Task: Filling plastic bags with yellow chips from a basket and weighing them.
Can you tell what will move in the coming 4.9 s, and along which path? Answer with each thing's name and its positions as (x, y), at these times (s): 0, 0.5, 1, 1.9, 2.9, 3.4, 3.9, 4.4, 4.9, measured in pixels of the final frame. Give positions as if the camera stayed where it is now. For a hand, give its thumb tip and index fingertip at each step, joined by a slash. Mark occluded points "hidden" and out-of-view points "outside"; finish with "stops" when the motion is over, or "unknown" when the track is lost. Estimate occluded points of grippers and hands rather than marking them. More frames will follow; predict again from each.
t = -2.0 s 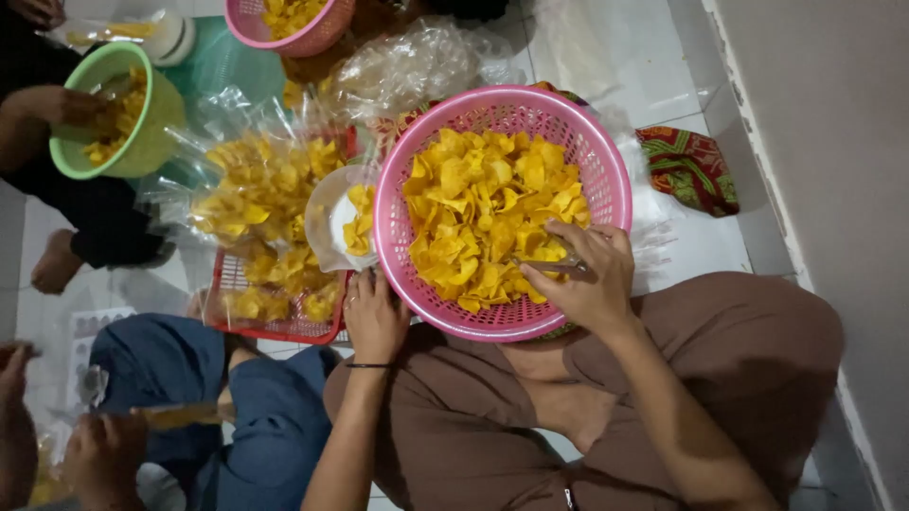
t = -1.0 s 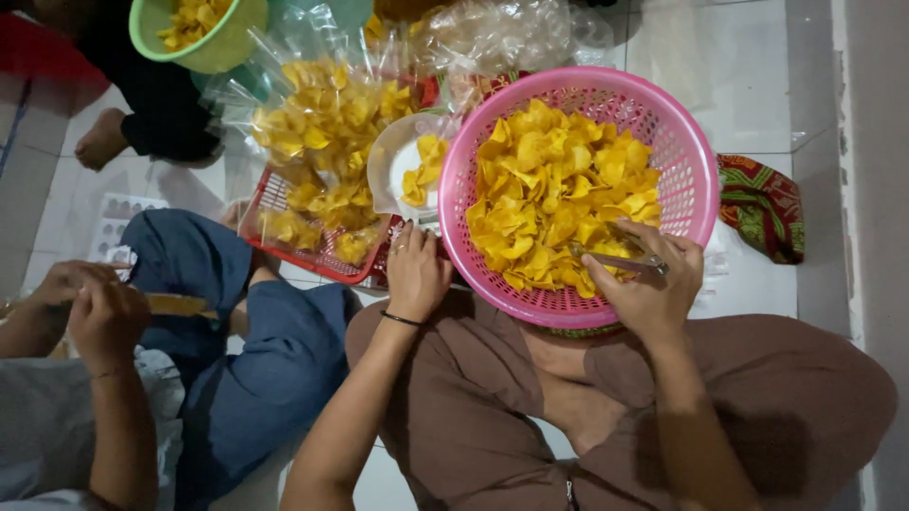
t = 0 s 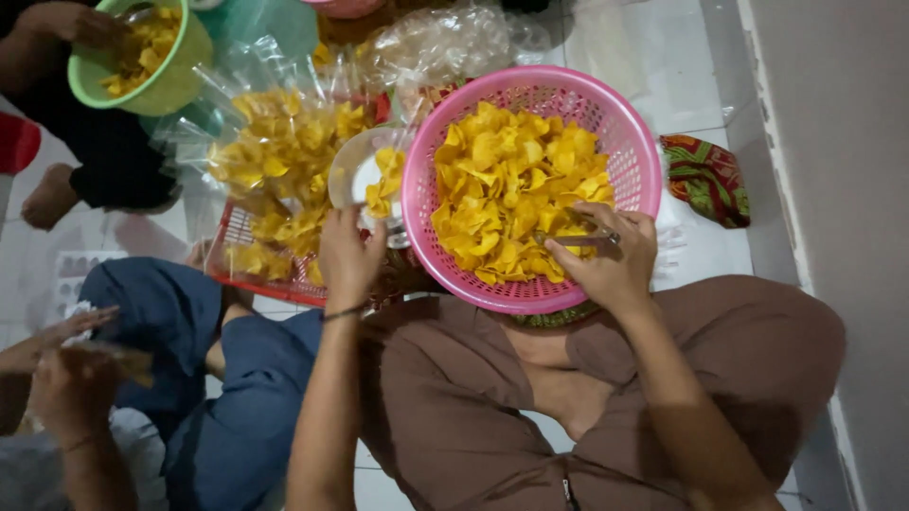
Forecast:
metal tongs: (585, 237) (584, 236) (588, 233) (604, 237) (557, 238) (640, 200) (563, 226) (626, 194) (688, 190)
clear plastic bag with yellow chips: (384, 180) (389, 169) (378, 165) (445, 189) (452, 178) (451, 181) (458, 176) (461, 171) (469, 165)
left hand: (380, 224)/(363, 208) (418, 179)/(372, 153) (388, 180)/(365, 167) (489, 225)/(465, 192) (492, 219)/(467, 188) (486, 214)/(461, 183) (491, 217)/(471, 187) (499, 216)/(479, 188) (501, 219)/(482, 191)
right hand: (546, 244)/(575, 214) (553, 245)/(577, 215) (553, 242)/(580, 214) (554, 247)/(575, 200) (536, 264)/(544, 239) (583, 208)/(620, 176) (540, 240)/(550, 197) (575, 198)/(594, 180) (643, 181)/(661, 168)

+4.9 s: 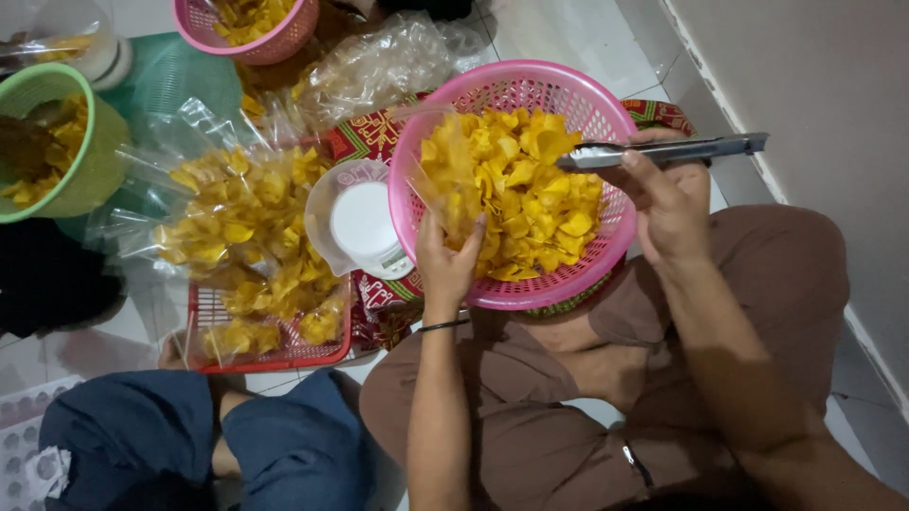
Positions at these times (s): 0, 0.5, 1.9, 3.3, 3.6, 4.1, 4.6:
metal tongs: (665, 150) (704, 136) (654, 165) (765, 219) (811, 265) (520, 222) (528, 203)
clear plastic bag with yellow chips: (449, 177) (454, 177) (483, 179) (422, 207) (431, 207) (383, 173) (394, 201)
left hand: (486, 224)/(460, 201) (488, 220)/(465, 204) (495, 217)/(461, 195) (428, 203)/(410, 176) (422, 187)/(425, 168) (411, 151)/(369, 135) (430, 193)/(387, 183)
right hand: (622, 152)/(633, 137) (668, 139)/(675, 119) (572, 172)/(607, 135) (694, 223)/(738, 189) (712, 261)/(774, 230) (529, 266)/(502, 233) (526, 244)/(517, 221)

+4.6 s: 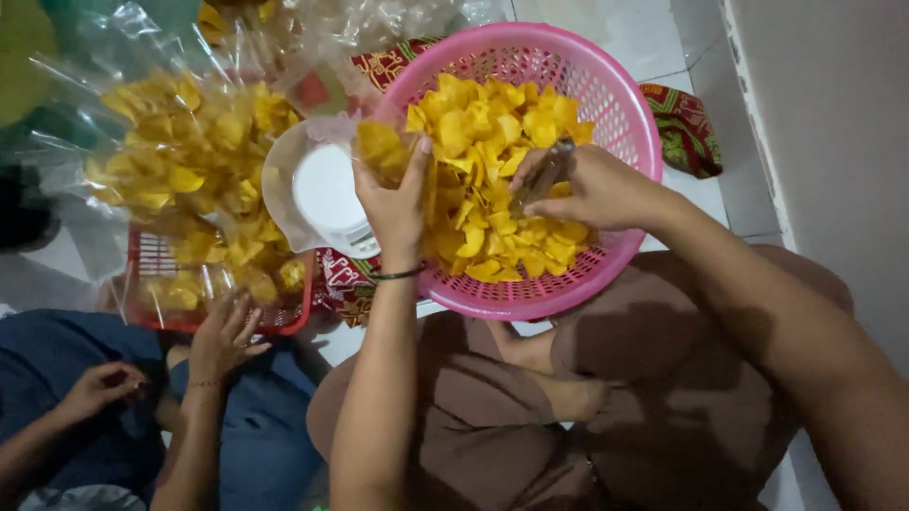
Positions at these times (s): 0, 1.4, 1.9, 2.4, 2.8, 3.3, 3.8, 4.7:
metal tongs: (543, 173) (708, 7) (716, 115) (735, 88) (707, 86) (684, 77) (674, 93) (514, 174)
clear plastic bag with yellow chips: (386, 148) (446, 137) (496, 157) (431, 165) (265, 168) (283, 160) (320, 169) (141, 157)
left hand: (430, 145)/(379, 125) (473, 179)/(420, 123) (485, 190)/(464, 152) (461, 176)/(431, 151) (299, 163)/(246, 145) (351, 161)/(264, 142) (306, 170)/(277, 151) (183, 178)/(135, 181)
right hand: (533, 220)/(526, 192) (686, 68)/outside (633, 167)/(666, 103) (670, 141)/(726, 39) (675, 122)/(695, 40) (647, 102)/(664, 26) (603, 152)/(618, 44) (520, 213)/(509, 147)

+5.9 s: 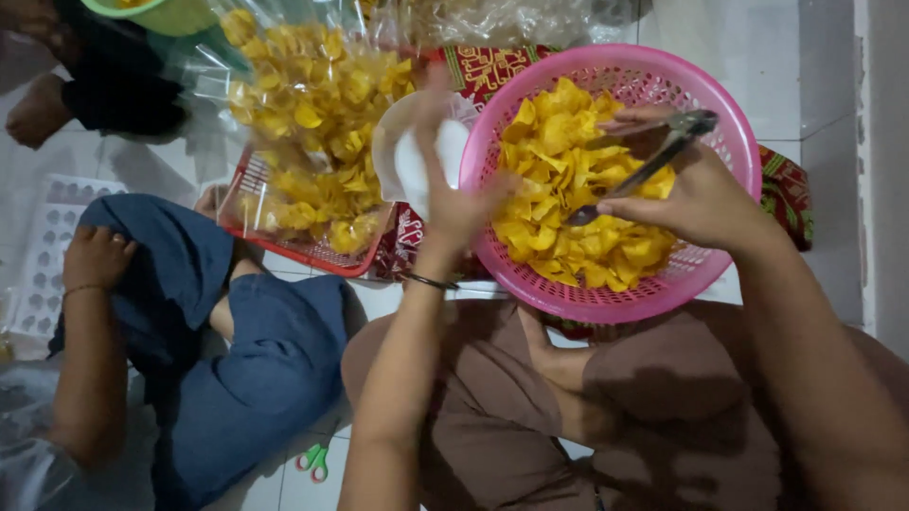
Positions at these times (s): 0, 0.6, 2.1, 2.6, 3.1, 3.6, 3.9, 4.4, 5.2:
metal tongs: (646, 163) (626, 145) (719, 105) (826, 127) (712, 177) (751, 163) (782, 151) (858, 149) hidden
left hand: (516, 179)/(431, 116) (587, 201)/(553, 121) (699, 234)/(680, 176) (622, 212)/(617, 166) (583, 203)/(582, 162) (566, 237)/(560, 193) (595, 251)/(591, 209) (780, 193)/(762, 88) (766, 257)/(769, 261)
right hand: (605, 215)/(616, 118) (653, 161)/(732, 43) (676, 164)/(689, 176) (779, 136)/(776, 166) (696, 196)/(718, 207) (742, 186)/(765, 180) (753, 177)/(760, 169) (799, 178)/(815, 172) (685, 175)/(695, 201)

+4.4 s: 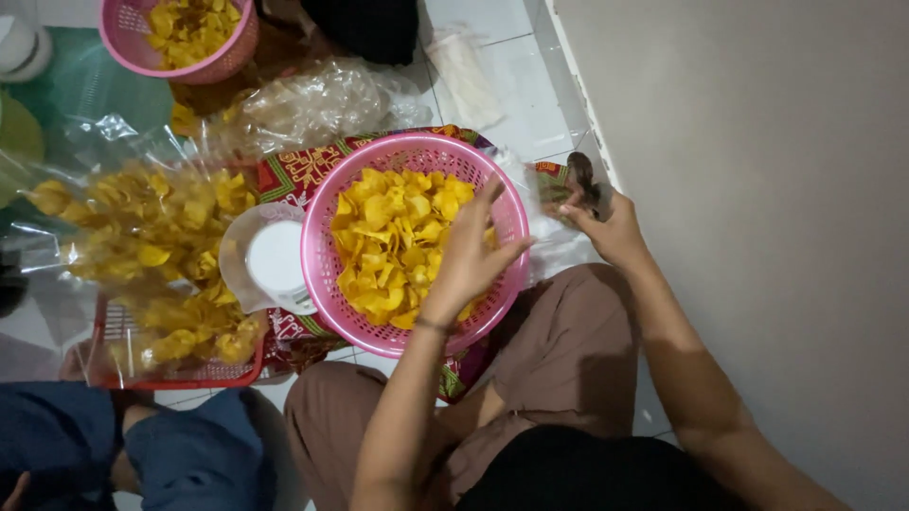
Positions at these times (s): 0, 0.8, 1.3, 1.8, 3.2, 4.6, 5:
metal tongs: (584, 185) hidden hidden hidden (524, 243) (526, 277) (548, 268)
empty clear plastic bag: hidden (542, 242) (524, 257) (495, 227) (477, 265) (463, 271) (459, 271)
left hand: (532, 241)/(496, 176) (556, 274)/(560, 275) (551, 290)/(557, 290) (485, 245)/(483, 242) (458, 299)/(462, 289) (477, 283)/(479, 266) (471, 285)/(476, 290)
right hand: (559, 211)/(568, 204) (515, 204)/(531, 221) (516, 193)/(530, 208) (523, 205)/(534, 217) (501, 267)/(495, 236) (500, 298)/(503, 289) (525, 272)/(535, 289)

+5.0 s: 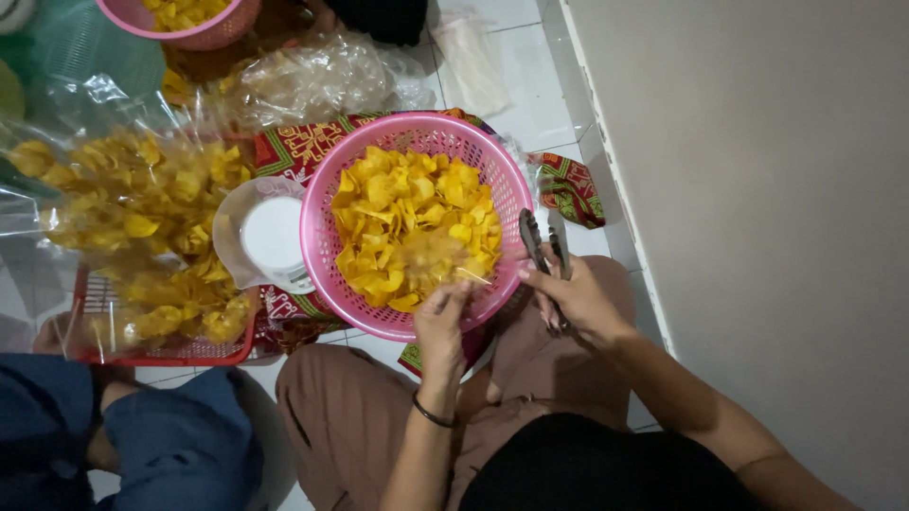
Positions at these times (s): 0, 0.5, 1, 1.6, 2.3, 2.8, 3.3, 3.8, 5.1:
metal tongs: (547, 267) (533, 315) (514, 280) (509, 317) (504, 310) (489, 318) (480, 315) (513, 268) (550, 260)
empty clear plastic bag: (457, 265) (442, 262) (464, 264) (453, 290) (435, 290) (449, 290) (449, 290) (448, 286) (427, 273)
left hand: (469, 281)/(473, 286) (458, 272)/(468, 280) (511, 294)/(509, 286) (460, 289)/(468, 284) (437, 288)/(435, 278) (459, 293)/(450, 293) (474, 292)/(460, 270) (492, 304)/(486, 293) (401, 308)/(373, 280)
right hand: (524, 270)/(532, 288) (543, 341)/(534, 318) (534, 331)/(523, 278) (534, 346)/(517, 289) (541, 327)/(525, 281) (512, 341)/(512, 316) (511, 334)/(505, 313) (519, 303)/(531, 269) (554, 259)/(548, 222)

